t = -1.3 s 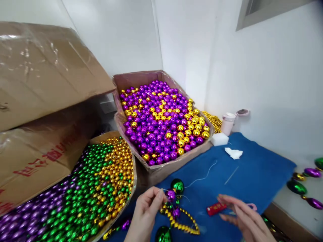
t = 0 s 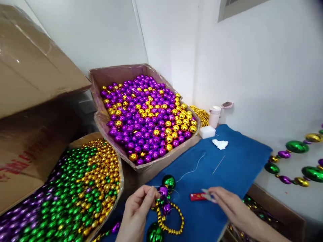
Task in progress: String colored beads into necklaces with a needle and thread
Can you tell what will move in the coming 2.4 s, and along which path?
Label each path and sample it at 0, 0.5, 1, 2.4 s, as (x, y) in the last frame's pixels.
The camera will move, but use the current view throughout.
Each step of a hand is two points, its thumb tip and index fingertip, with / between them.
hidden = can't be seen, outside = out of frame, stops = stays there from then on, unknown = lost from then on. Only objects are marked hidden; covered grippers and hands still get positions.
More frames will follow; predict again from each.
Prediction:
green, purple and gold bead necklace: (165, 203) (165, 208) (165, 211) (151, 207)
pink thread snips: (210, 196) (188, 209) (177, 210) (204, 203)
left hand: (154, 189)/(156, 202) (156, 195)/(158, 207) (159, 198)/(161, 210) (146, 208)/(151, 216)
right hand: (216, 198)/(209, 195) (190, 209)/(190, 212) (182, 209)/(182, 212) (152, 199)/(152, 208)

